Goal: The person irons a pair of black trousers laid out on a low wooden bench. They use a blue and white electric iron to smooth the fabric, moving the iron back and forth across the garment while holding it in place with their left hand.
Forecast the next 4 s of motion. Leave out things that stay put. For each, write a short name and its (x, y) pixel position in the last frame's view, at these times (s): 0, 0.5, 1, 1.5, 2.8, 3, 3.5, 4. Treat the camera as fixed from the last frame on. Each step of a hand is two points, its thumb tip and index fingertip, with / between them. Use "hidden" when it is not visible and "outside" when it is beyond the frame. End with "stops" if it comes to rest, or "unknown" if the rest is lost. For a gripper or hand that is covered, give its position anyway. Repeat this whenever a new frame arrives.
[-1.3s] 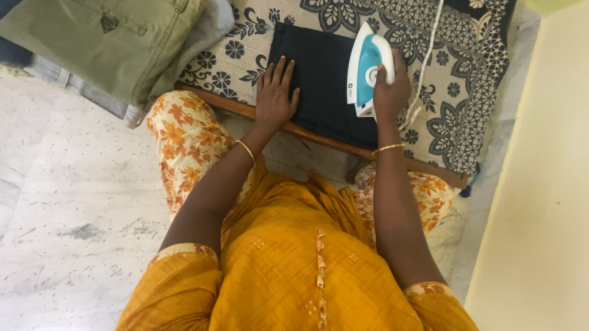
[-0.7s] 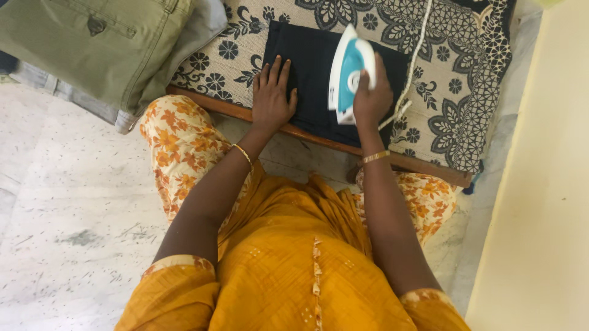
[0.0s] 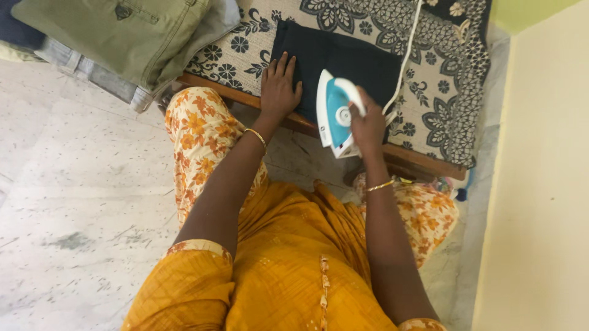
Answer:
blue and white electric iron: (339, 111) (327, 82) (331, 72) (324, 52) (384, 112) (389, 82) (394, 117) (388, 92)
left hand: (299, 84)/(291, 56) (293, 87)/(289, 55) (299, 74)/(287, 45) (298, 77)/(287, 50) (301, 86)/(291, 56) (301, 87)/(291, 56) (300, 96)/(288, 59) (340, 133)/(344, 103)
right hand: (350, 101)/(359, 87) (337, 73)/(348, 60) (341, 58)/(349, 42) (335, 45)/(345, 30) (398, 108)/(408, 94) (404, 77)/(418, 69) (407, 113)/(419, 100) (397, 87)/(412, 74)

